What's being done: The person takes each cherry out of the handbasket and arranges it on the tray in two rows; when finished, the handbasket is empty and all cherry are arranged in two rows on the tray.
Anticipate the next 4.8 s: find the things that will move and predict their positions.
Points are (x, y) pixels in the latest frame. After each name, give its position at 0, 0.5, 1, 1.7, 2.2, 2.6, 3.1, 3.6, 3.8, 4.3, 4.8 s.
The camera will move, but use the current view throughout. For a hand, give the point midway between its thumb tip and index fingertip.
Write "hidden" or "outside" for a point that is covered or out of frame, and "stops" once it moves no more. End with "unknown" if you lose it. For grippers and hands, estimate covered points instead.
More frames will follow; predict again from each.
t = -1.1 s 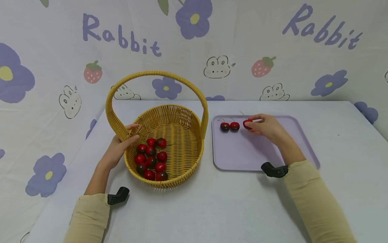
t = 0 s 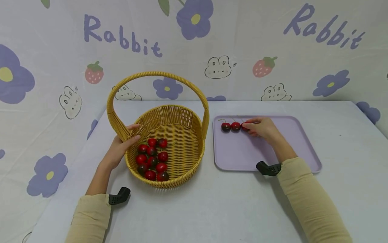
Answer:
right hand: (243, 124) (244, 124) (244, 123) (253, 118) (254, 116) (246, 123) (223, 132) (197, 140) (188, 143) (173, 156) (167, 167)

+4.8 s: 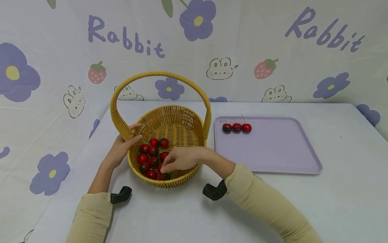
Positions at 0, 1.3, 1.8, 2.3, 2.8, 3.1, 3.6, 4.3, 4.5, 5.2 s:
red cherry: (164, 177) (163, 171) (172, 150) (180, 144) (190, 142) (197, 140) (221, 138) (246, 132) (251, 131) (260, 129)
right hand: (169, 167) (168, 167) (174, 149) (182, 144) (191, 142) (197, 139) (220, 136) (242, 130) (246, 127) (255, 126)

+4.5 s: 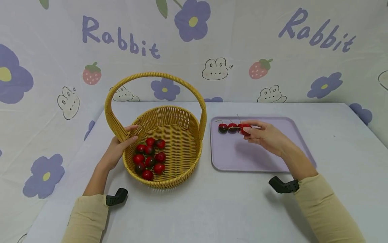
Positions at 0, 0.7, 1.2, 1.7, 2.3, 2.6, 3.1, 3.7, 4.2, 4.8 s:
red cherry: (246, 130) (255, 129) (253, 129) stops
right hand: (242, 127) (251, 126) (250, 125) (249, 125) (250, 124) (250, 124) (257, 121) (263, 119) (253, 127) (224, 135)

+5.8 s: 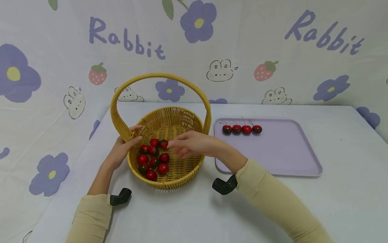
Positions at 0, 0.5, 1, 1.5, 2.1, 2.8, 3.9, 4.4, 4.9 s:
red cherry: (163, 169) (163, 169) (162, 173) (162, 175) (165, 159) (180, 146) (249, 113) (265, 108) (270, 117)
right hand: (175, 144) (169, 155) (167, 165) (166, 172) (170, 155) (183, 144) (247, 112) (261, 107) (267, 114)

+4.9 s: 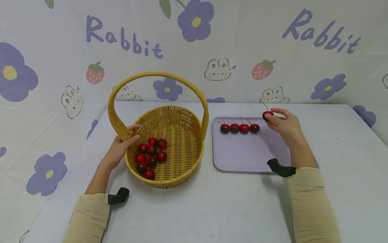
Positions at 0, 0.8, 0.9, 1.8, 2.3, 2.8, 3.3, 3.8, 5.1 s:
red cherry: (268, 116) (266, 128) stops
right hand: (264, 113) (261, 125) (261, 125) (262, 124) (263, 123) (263, 124) (261, 124) (263, 124) (278, 95)

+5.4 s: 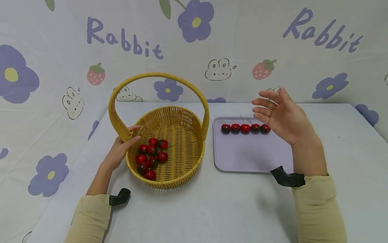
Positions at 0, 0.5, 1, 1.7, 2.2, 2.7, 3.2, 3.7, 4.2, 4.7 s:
red cherry: (150, 175) (150, 175) (150, 175) (150, 175) (150, 175) (152, 176) (155, 164) (168, 148) (183, 140) (201, 133)
right hand: (265, 95) (228, 111) (190, 133) (164, 155) (157, 162) (154, 169) (159, 157) (172, 147) (185, 139) (202, 131)

